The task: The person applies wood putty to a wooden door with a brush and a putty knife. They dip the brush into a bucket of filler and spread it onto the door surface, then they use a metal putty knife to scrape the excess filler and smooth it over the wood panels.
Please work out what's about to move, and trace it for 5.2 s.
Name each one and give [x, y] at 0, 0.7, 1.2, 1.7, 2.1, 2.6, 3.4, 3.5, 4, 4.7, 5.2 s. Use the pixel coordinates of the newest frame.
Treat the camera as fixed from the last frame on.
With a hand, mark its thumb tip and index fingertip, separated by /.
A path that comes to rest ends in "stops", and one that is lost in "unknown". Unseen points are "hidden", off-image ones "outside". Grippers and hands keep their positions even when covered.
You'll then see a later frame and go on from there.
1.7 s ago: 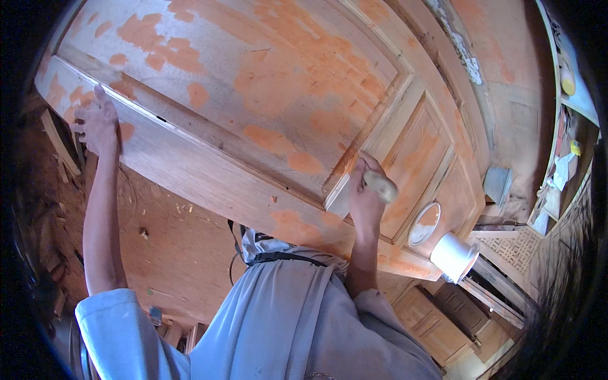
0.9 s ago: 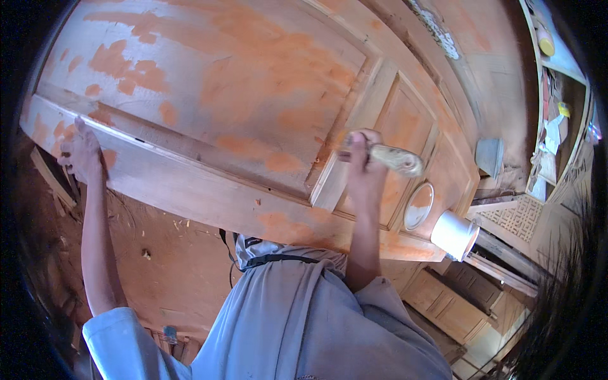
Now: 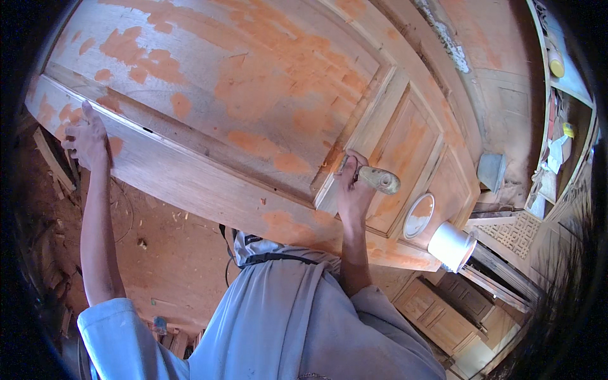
putty knife with pale handle: [366, 175] [369, 176] [379, 175] [310, 147] [393, 169] [373, 169] [394, 170] [394, 175] [363, 185] [382, 179] [361, 164]
right hand: [351, 160]/[348, 154] [351, 158]/[346, 150] [363, 161]/[357, 155] [312, 157]/[328, 147] [377, 151]/[371, 144] [356, 156]/[354, 151] [383, 154]/[376, 144] [381, 158]/[373, 152] [348, 171]/[346, 165] [373, 163]/[367, 154] [342, 157]/[346, 154]

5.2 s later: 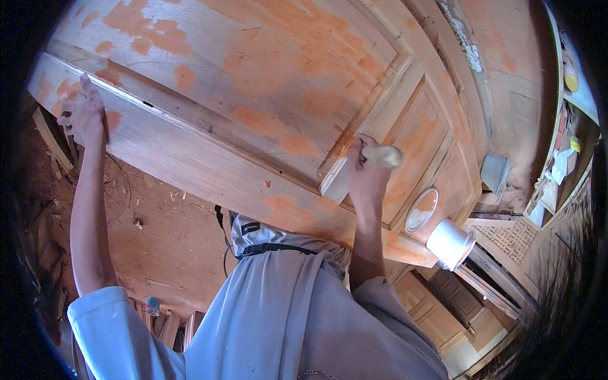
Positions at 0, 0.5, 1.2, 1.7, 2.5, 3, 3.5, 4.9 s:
putty knife with pale handle: [371, 153] [340, 140] [387, 154] [375, 153] [384, 169] [367, 175] [373, 171] [402, 163]
right hand: [353, 144]/[357, 141] [313, 128]/[325, 122] [371, 139]/[366, 137] [360, 138]/[356, 136] [370, 156]/[365, 151] [356, 159]/[354, 152] [355, 154]/[354, 147] [388, 144]/[385, 139]

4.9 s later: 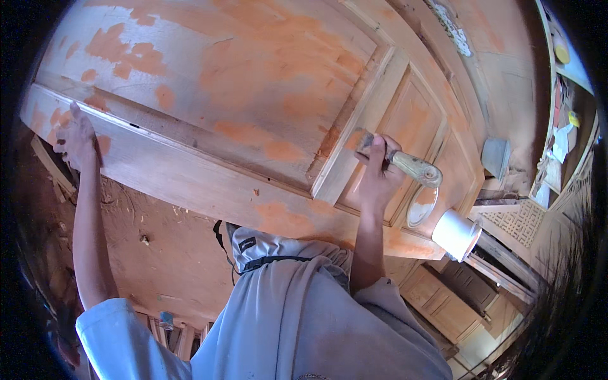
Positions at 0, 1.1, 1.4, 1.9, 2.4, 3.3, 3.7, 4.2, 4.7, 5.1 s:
putty knife with pale handle: [394, 158] [361, 154] [390, 166] [367, 169] [353, 165] [307, 135] [408, 157] [372, 153] [364, 149] [386, 158]
right hand: [378, 140]/[375, 136] [343, 140]/[342, 138] [383, 152]/[379, 146] [351, 157]/[350, 153] [337, 150]/[337, 147] [313, 143]/[324, 131] [388, 136]/[384, 130] [353, 141]/[353, 137] [343, 139]/[343, 135] [364, 144]/[360, 140]

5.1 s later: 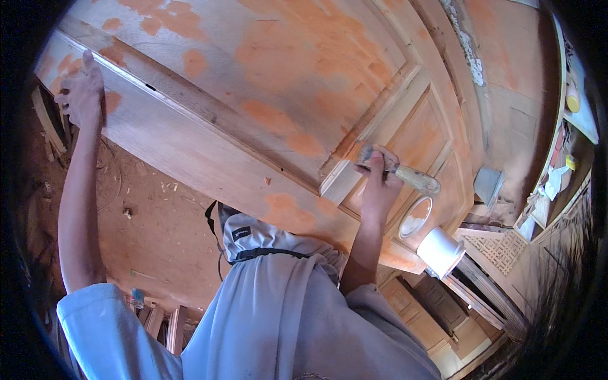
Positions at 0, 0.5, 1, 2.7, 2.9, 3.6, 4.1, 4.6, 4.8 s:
putty knife with pale handle: [397, 170] [375, 178] [376, 183] [409, 194] [416, 188] [424, 155] [432, 128] [430, 101] [427, 93]
right hand: [380, 152]/[375, 148] [361, 162]/[362, 157] [368, 170]/[366, 162] [411, 193]/[403, 187] [417, 188]/[411, 179] [425, 151]/[414, 143] [428, 117]/[422, 115] [420, 90]/[419, 87] [416, 85]/[416, 82]

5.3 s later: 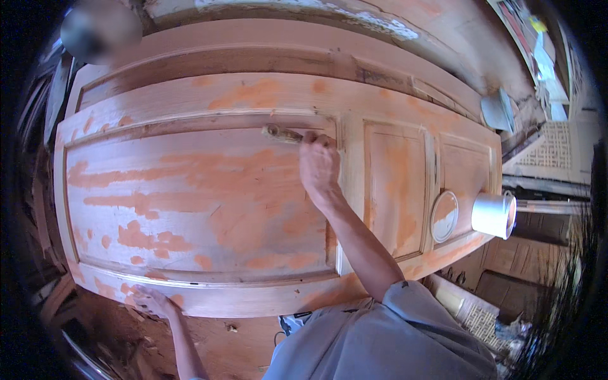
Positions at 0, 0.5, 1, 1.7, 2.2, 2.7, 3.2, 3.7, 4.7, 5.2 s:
putty knife with pale handle: [296, 138] [376, 139] [362, 142] [360, 148] [362, 148] [362, 142] [359, 140] [372, 146] [355, 131] [306, 130]
right hand: [313, 147]/[317, 136] [359, 138]/[355, 134] [349, 147]/[348, 142] [347, 152]/[344, 148] [351, 152]/[348, 149] [349, 146]/[346, 143] [347, 143]/[342, 140] [367, 144]/[361, 137] [341, 141]/[342, 137] [316, 145]/[321, 133]

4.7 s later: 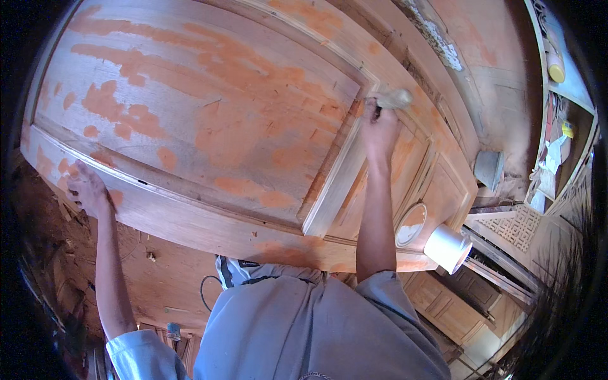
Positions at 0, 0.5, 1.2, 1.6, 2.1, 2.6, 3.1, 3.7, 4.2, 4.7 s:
putty knife with pale handle: [385, 102] [340, 76] [393, 102] [389, 100] [391, 102] [395, 115] [399, 110] [380, 95] [338, 75] [393, 103]
right hand: [368, 103]/[368, 101] [343, 94]/[352, 86] [382, 100]/[379, 98] [376, 98]/[374, 96] [377, 100]/[374, 97] [383, 106]/[382, 100] [389, 106]/[386, 101] [367, 97]/[370, 97] [344, 88]/[351, 81] [385, 100]/[382, 97]

